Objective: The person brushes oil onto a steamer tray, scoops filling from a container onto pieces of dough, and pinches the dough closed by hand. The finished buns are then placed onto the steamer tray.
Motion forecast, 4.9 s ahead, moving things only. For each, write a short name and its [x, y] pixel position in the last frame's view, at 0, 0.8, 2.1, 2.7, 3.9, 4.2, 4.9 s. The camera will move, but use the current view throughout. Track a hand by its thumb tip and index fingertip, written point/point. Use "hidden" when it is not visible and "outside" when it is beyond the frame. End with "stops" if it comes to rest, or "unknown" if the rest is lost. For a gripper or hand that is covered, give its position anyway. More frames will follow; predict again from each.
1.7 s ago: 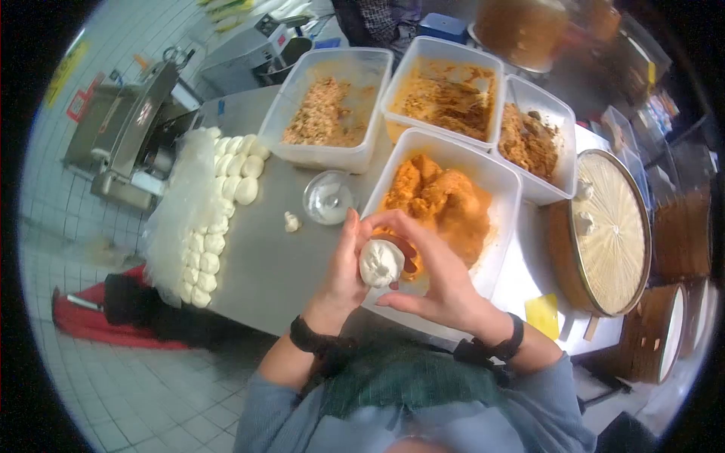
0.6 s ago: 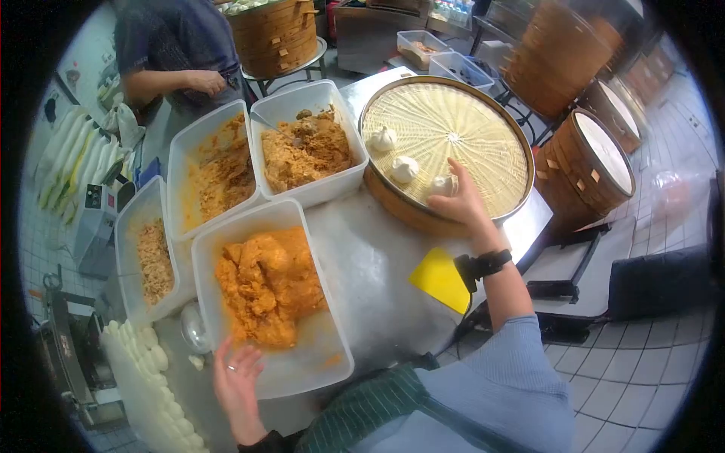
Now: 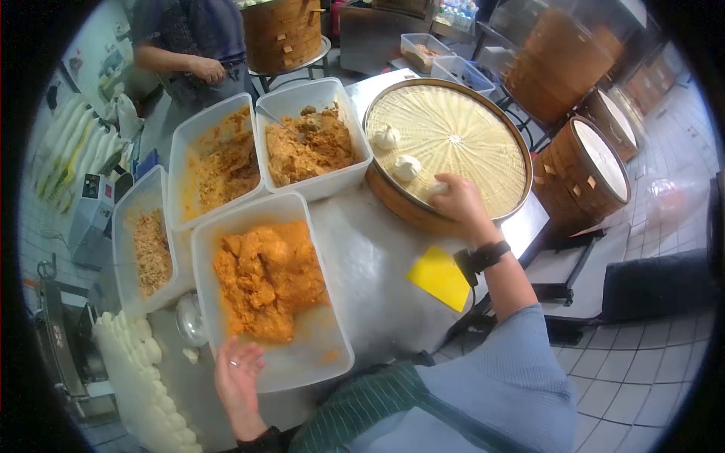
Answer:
left hand: [219, 349]/[233, 339] [220, 350]/[235, 341] [222, 351]/[238, 344] [219, 351]/[236, 344] [209, 358]/[223, 349] [224, 346]/[236, 338] [270, 299]/[280, 289]
right hand: [437, 197]/[441, 175] [439, 190]/[447, 164] [442, 197]/[441, 172] [480, 148]/[490, 142] [487, 200]/[487, 195] [479, 201]/[478, 198] [439, 205]/[444, 178]

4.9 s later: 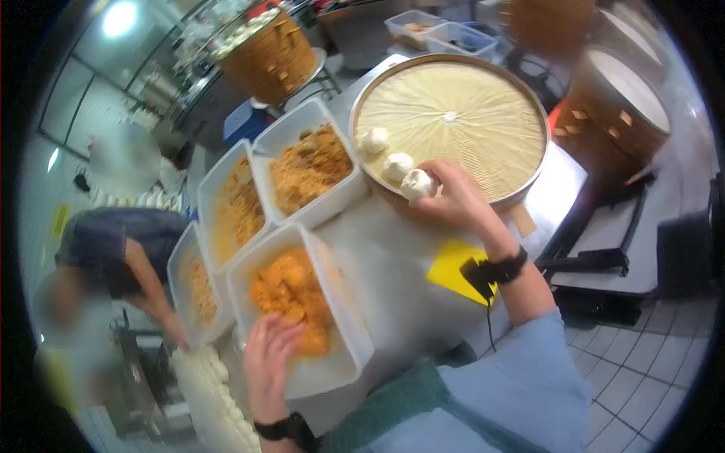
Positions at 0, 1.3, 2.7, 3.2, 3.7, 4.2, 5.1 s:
pleated white bun: [418, 185] [268, 347] [281, 339] [271, 344] [266, 341] [256, 345] [260, 343]
left hand: [261, 326]/[275, 315] [244, 337]/[263, 324] [265, 324]/[281, 314] [255, 331]/[268, 320] [245, 336]/[255, 326] [242, 338]/[250, 328] [242, 339]/[248, 329]
right hand: [418, 205]/[420, 173] [271, 352]/[259, 330] [280, 363]/[253, 330] [268, 360]/[250, 334] [265, 354]/[252, 335] [262, 347]/[256, 343] [260, 339]/[251, 328]

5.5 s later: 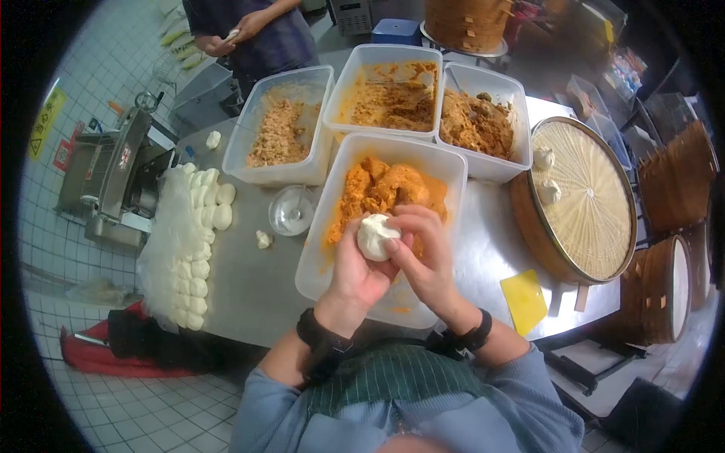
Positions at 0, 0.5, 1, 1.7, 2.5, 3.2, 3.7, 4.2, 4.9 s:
pleated white bun: [377, 237] [380, 237] [383, 240] [407, 250] [572, 217] [562, 229] stops
left hand: [358, 216]/[384, 214] [361, 215]/[384, 214] [366, 215]/[388, 217] [391, 222]/[418, 220] [384, 215]/[407, 220] [326, 232]/[350, 235] [292, 252]/[315, 252] [202, 308]/[212, 302] [191, 335]/[191, 334]
right hand: [394, 243]/[396, 223] [396, 250]/[402, 240] [399, 248]/[404, 237] [401, 260]/[407, 215] [562, 223]/[575, 211] [560, 207]/[569, 192] [551, 191]/[555, 180] [514, 150]/[514, 134] [221, 230]/[238, 215]

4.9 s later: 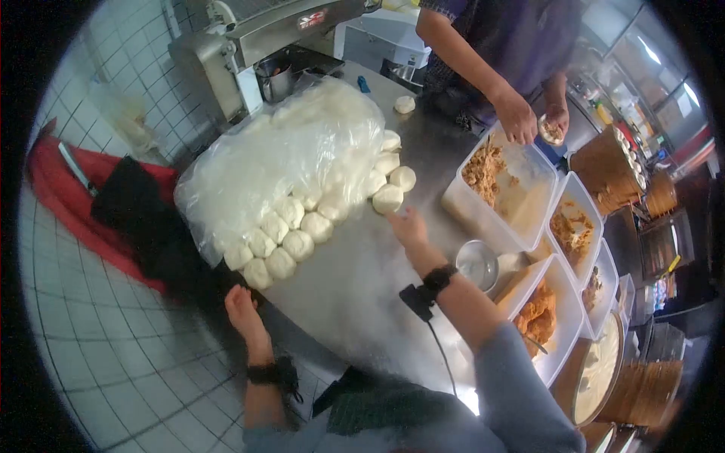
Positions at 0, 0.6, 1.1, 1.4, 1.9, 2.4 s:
piece of white dough: [387, 199] [386, 208] [380, 303] [368, 307] [377, 306] [391, 337]
left hand: [243, 290]/[239, 285] [300, 266]/[296, 250] [372, 302]/[368, 294] [361, 296]/[357, 293] [362, 290]/[363, 293] [373, 302]/[399, 308]
right hand: [385, 213]/[403, 211] [384, 212]/[394, 205] [387, 301]/[390, 285] [371, 311]/[372, 286] [386, 315]/[388, 300] [433, 334]/[434, 317]

